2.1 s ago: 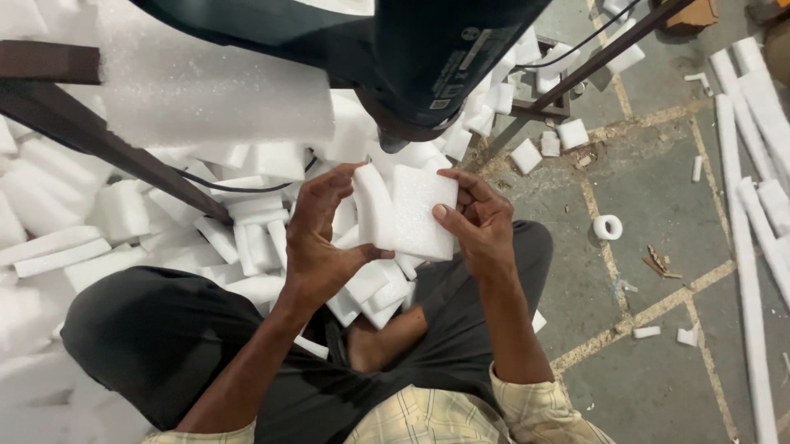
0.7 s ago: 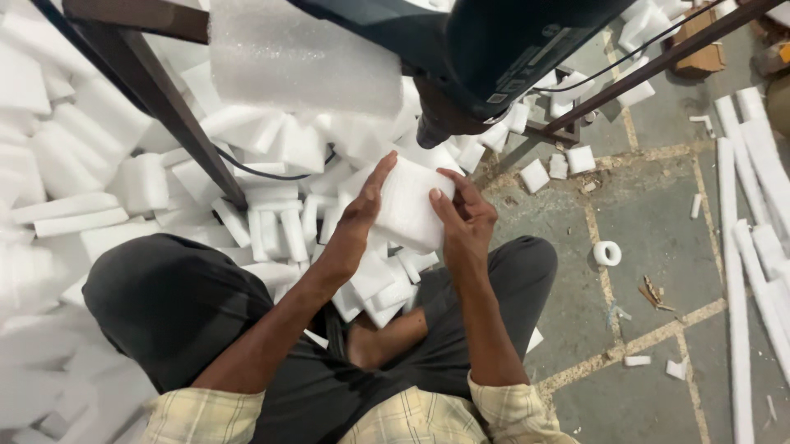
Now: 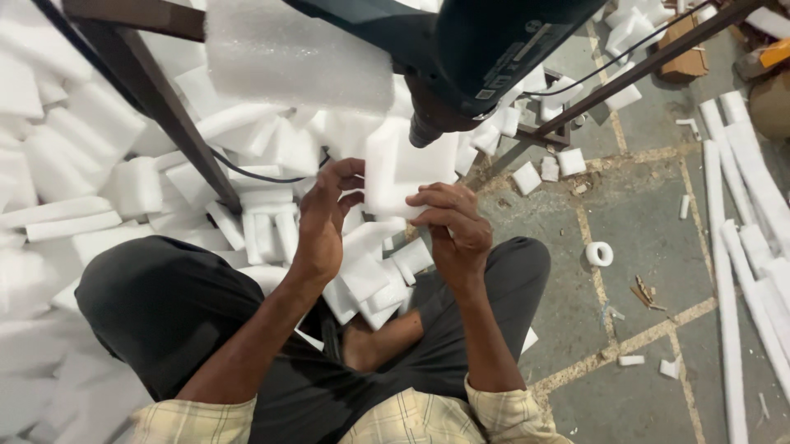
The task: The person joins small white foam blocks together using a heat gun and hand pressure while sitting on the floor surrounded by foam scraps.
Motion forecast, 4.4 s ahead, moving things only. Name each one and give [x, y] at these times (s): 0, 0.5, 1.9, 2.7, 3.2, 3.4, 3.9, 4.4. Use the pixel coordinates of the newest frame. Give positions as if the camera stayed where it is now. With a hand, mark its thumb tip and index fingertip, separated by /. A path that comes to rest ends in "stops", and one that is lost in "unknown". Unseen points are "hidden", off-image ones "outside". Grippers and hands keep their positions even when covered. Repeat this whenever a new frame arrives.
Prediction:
white foam corner piece: [407, 170] [416, 272] hidden hidden hidden hidden hidden hidden
L-shaped white foam piece: hidden hidden hidden [451, 219] [464, 216] [469, 216] [456, 208] [451, 220]
white foam block: hidden hidden hidden [365, 234] [358, 218] [358, 215] [358, 215] hidden
left hand: [321, 174]/[366, 167] [332, 168]/[350, 182] [371, 226]/[352, 218] [363, 247]/[351, 230] [355, 235]/[346, 225] [348, 276]/[348, 269] [354, 286]/[349, 260] [382, 244]/[373, 219]
right hand: [421, 211]/[418, 219] [435, 257]/[437, 243] [384, 257]/[404, 209] [482, 213]/[475, 202] [497, 209]/[488, 209] [501, 208]/[491, 204] [493, 213]/[484, 206] [476, 232]/[488, 207]

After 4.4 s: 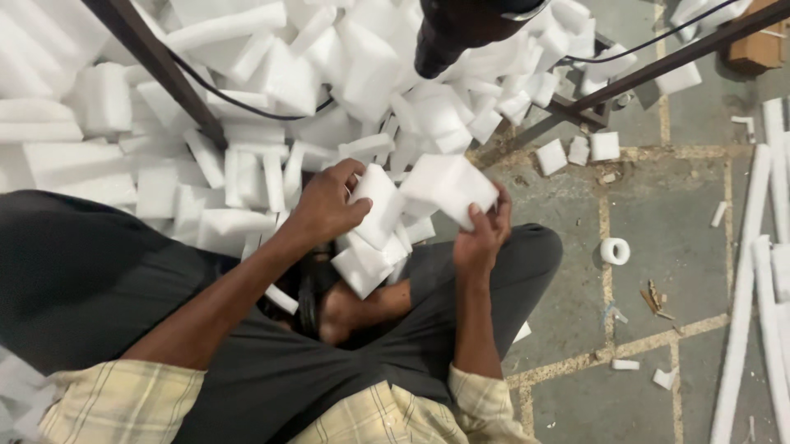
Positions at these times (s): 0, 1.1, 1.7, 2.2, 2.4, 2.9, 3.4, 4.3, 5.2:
L-shaped white foam piece: [449, 189] [454, 228] [443, 181] [429, 152] [421, 159] [420, 133] [453, 206] [435, 235] [432, 218]
flat white foam square: [375, 203] [398, 224] [386, 223] [377, 186] [374, 185] [360, 173] [391, 212] [398, 228] [388, 205]
left hand: [367, 203]/[362, 173] [415, 282]/[405, 180] [395, 261]/[395, 178] [398, 231]/[373, 127] [393, 231]/[366, 128] [383, 221]/[346, 113] [396, 267]/[397, 157] [408, 280]/[398, 181] [382, 230]/[381, 149]
right hand: [474, 207]/[494, 181] [447, 272]/[488, 229] [462, 212]/[433, 197] [447, 160]/[428, 140] [428, 172]/[450, 142] [430, 138]/[463, 104] [464, 220]/[484, 180] [437, 249]/[468, 198] [431, 234]/[460, 178]

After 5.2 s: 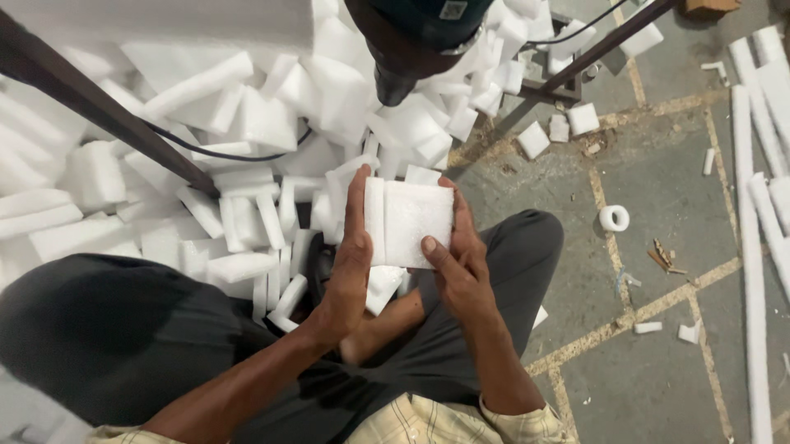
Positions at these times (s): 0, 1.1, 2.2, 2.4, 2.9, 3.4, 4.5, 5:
L-shaped white foam piece: [418, 224] [385, 183] [421, 207] [429, 216] [418, 184] [425, 163] [441, 143] [407, 241]
flat white foam square: [375, 221] [346, 185] [373, 211] [376, 215] [368, 182] [373, 163] [398, 142] [377, 240]
left hand: [371, 245]/[357, 170] [306, 189]/[332, 140] [390, 246]/[364, 177] [392, 264]/[367, 181] [386, 227]/[354, 159] [389, 213]/[376, 120] [387, 182]/[381, 170] [373, 189]/[367, 200]
right hand: [422, 240]/[440, 182] [387, 194]/[411, 141] [456, 239]/[455, 219] [454, 221]/[467, 179] [433, 182]/[438, 148] [438, 149]/[442, 118] [437, 194]/[424, 200] [428, 235]/[426, 224]

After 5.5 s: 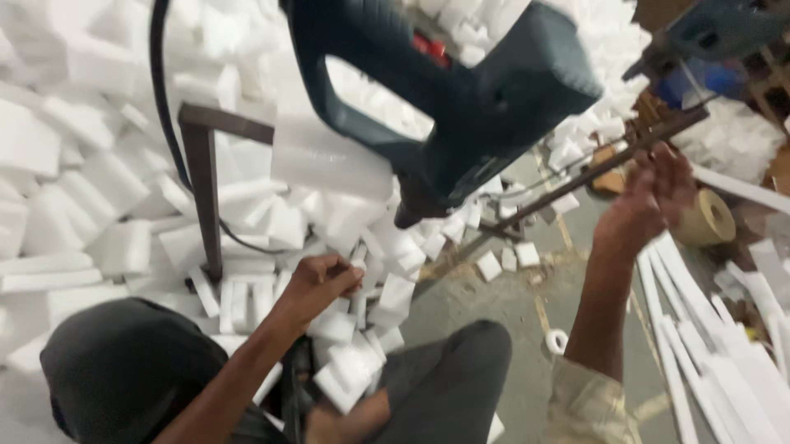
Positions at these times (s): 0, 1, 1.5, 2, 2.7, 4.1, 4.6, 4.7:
L-shaped white foam piece: hidden hidden hidden hidden [370, 344] [433, 262] [425, 279] [427, 277]
bunch of white foam pieces: [246, 305] [245, 314] [253, 305] [263, 292] [268, 303] stops
left hand: [360, 272]/[356, 282] [264, 398]/[246, 344] [262, 348]/[268, 347] [283, 313]/[293, 282] [332, 349]/[340, 344] [358, 376]/[359, 371] [372, 346]/[365, 325] [376, 340]/[367, 319]
right hand: [633, 164]/[650, 154] [397, 345]/[411, 324] [379, 352]/[384, 339] [370, 342]/[363, 339] [382, 346]/[373, 328] [454, 288]/[445, 277] [444, 296]/[440, 279] [445, 295]/[441, 277]

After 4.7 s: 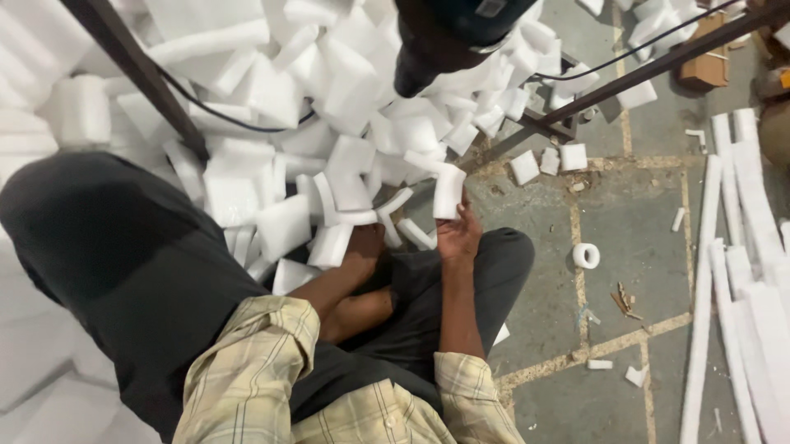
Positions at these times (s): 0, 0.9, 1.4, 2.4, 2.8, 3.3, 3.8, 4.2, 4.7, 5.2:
L-shaped white foam piece: [444, 185] [409, 265] [405, 267] [426, 248] [412, 236] [415, 206] [426, 154] [400, 186] [374, 164] [409, 218]
flat white foam square: hidden [360, 268] [365, 262] [388, 242] [376, 234] [374, 203] [387, 152] [364, 157] [334, 164] hidden
left hand: [383, 245]/[376, 223] [376, 325]/[374, 248] [376, 306]/[358, 219] [404, 276]/[406, 193] [376, 234]/[382, 192] [317, 196]/[365, 150] [350, 113]/[372, 79] [391, 187]/[365, 137] [362, 188]/[320, 123] [404, 252]/[390, 172]
right hand: [461, 207]/[461, 187] [426, 273]/[429, 223] [415, 269]/[427, 231] [450, 243]/[450, 218] [444, 227]/[441, 203] [446, 197]/[441, 174] [471, 120]/[461, 103] [424, 181]/[415, 172] [396, 147]/[410, 112] [431, 222]/[432, 191]

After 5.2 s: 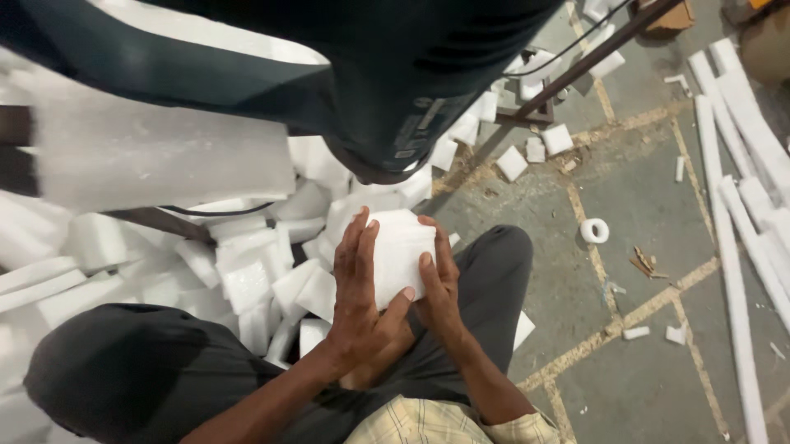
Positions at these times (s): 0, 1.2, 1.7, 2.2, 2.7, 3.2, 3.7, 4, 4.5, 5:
L-shaped white foam piece: [402, 257] [435, 252] [424, 240] [402, 213] [397, 212] [392, 213] [381, 220] [384, 202] [389, 231] [387, 245]
flat white foam square: hidden [387, 256] [376, 246] [344, 210] [358, 213] [351, 211] [339, 224] [339, 190] [354, 216] [349, 239]
left hand: [405, 290]/[372, 223] [407, 299]/[383, 213] [386, 283]/[362, 223] [362, 252]/[332, 184] [373, 253]/[355, 189] [333, 226]/[341, 190] [324, 222]/[322, 194] [312, 220]/[314, 196] [351, 241]/[342, 207] [330, 221]/[342, 203]
right hand: [425, 253]/[421, 220] [462, 264]/[468, 217] [435, 232]/[436, 197] [411, 194]/[415, 150] [434, 180]/[421, 162] [432, 189]/[416, 169] [403, 203]/[405, 174] [411, 224]/[397, 220] [419, 266]/[421, 244] [415, 293]/[415, 283]

